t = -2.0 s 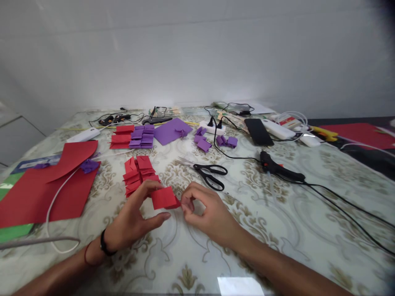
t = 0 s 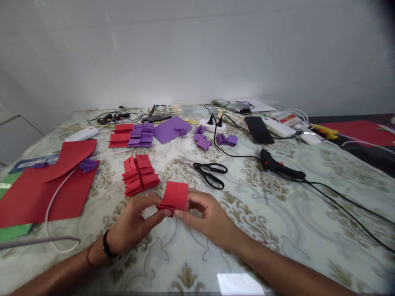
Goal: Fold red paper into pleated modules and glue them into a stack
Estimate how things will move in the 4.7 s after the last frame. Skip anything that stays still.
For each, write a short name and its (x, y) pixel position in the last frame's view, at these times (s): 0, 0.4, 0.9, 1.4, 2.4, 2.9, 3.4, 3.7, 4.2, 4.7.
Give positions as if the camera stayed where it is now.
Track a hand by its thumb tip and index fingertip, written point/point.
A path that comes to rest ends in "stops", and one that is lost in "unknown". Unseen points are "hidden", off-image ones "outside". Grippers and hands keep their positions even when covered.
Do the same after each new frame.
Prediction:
small folded red paper: (174, 197) (175, 200) (175, 199) (175, 201) (172, 223) (174, 227) (171, 222) (168, 215) (175, 223) (175, 223)
left hand: (170, 209)/(169, 213) (173, 212)/(171, 218) (169, 208)/(169, 222) (170, 210)/(173, 224) (167, 217)/(174, 214) (168, 217)/(172, 222) (161, 215)/(163, 221) (158, 209)/(160, 214) (168, 215)/(174, 219) (164, 218)/(171, 223)
right hand: (174, 211)/(183, 216) (176, 215)/(178, 217) (176, 209)/(183, 218) (176, 208)/(175, 217) (179, 224)/(180, 229) (179, 221)/(178, 225) (185, 220)/(185, 223) (188, 214)/(188, 215) (181, 221)/(180, 224) (181, 223)/(179, 227)

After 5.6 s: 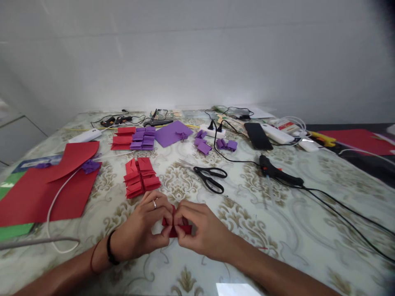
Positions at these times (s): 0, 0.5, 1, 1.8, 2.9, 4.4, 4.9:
small folded red paper: (175, 227) (174, 223) (175, 225) (174, 224) (174, 226) (175, 217) (167, 214)
left hand: (166, 221)/(172, 227) (164, 218)/(170, 224) (166, 220)/(172, 225) (169, 218)/(173, 226) (168, 218)/(174, 225) (170, 209)/(175, 206) (173, 231)/(177, 212)
right hand: (180, 228)/(179, 231) (179, 223)/(179, 226) (180, 225)/(180, 231) (180, 226)/(180, 230) (181, 225)/(179, 228) (183, 217)/(181, 221) (181, 215)/(179, 217)

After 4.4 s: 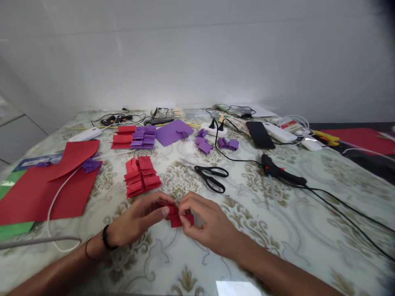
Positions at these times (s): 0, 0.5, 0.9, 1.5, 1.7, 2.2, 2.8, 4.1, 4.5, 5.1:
small folded red paper: (176, 217) (168, 214) (169, 211) (167, 205) (167, 206) (167, 210) (169, 212) (179, 222) (181, 227) (181, 227)
left hand: (171, 208)/(176, 205) (174, 231)/(178, 212) (169, 210)/(172, 212) (164, 203)/(160, 201) (165, 206)/(158, 201) (169, 216)/(170, 200) (169, 215)/(168, 200) (162, 213)/(174, 210) (165, 214)/(168, 216) (169, 221)/(181, 216)
right hand: (184, 217)/(182, 221) (182, 214)/(180, 217) (183, 211)/(179, 214) (175, 216)/(168, 200) (175, 217)/(168, 199) (176, 217)/(172, 202) (182, 207)/(178, 201) (178, 215)/(178, 217) (177, 220)/(175, 213) (179, 220)/(178, 218)

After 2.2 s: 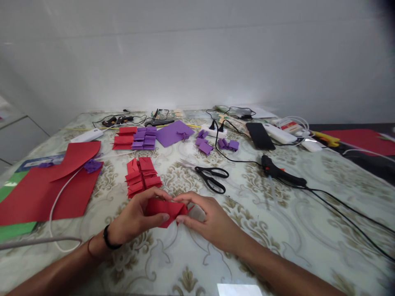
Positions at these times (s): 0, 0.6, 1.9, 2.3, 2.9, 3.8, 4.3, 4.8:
small folded red paper: (168, 210) (170, 213) (179, 222) (182, 227) (181, 227) (179, 226) (176, 226) (176, 220)
left hand: (170, 216)/(170, 201) (169, 215)/(168, 201) (163, 214)/(174, 210) (166, 215)/(168, 216) (169, 221)/(181, 216) (169, 220)/(180, 212) (167, 217)/(165, 219) (164, 209)/(158, 212)
right hand: (176, 217)/(172, 202) (183, 208)/(178, 201) (178, 215)/(179, 217) (178, 220)/(176, 213) (179, 220)/(179, 218) (178, 217)/(178, 216) (178, 216)/(183, 219) (179, 213)/(189, 213)

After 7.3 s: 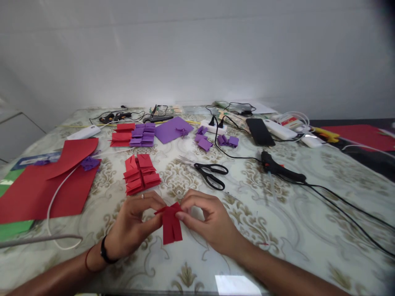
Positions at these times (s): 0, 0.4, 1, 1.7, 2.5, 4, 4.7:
small folded red paper: (171, 223) (173, 212) (178, 203) (179, 218) (174, 214) (175, 221) (172, 215)
left hand: (170, 213)/(171, 221) (166, 204)/(173, 210) (169, 205)/(173, 211) unknown
right hand: (176, 211)/(181, 219) (181, 202)/(184, 210) (177, 209)/(180, 208) (183, 225)/(180, 222) (188, 219)/(188, 218) (179, 213)/(180, 222) (178, 219)/(178, 219)

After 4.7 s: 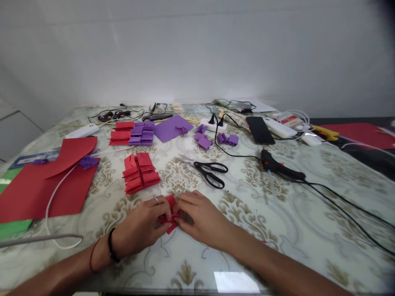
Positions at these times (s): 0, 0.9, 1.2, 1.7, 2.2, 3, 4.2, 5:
small folded red paper: (172, 214) (173, 207) (171, 206) (164, 200) (173, 211) (174, 212) (173, 213) (174, 208)
left hand: (168, 221)/(169, 223) (169, 216)/(171, 221) (165, 214)/(169, 221) (158, 205)/(162, 211) (166, 216)/(170, 222) (168, 217)/(172, 222) (166, 217)/(171, 225) (160, 211)/(166, 216)
right hand: (177, 218)/(177, 218) (177, 213)/(177, 219) (179, 213)/(178, 218) (189, 201)/(187, 206) (178, 214)/(178, 220) (179, 215)/(178, 221) (178, 216)/(178, 223) (183, 210)/(182, 217)

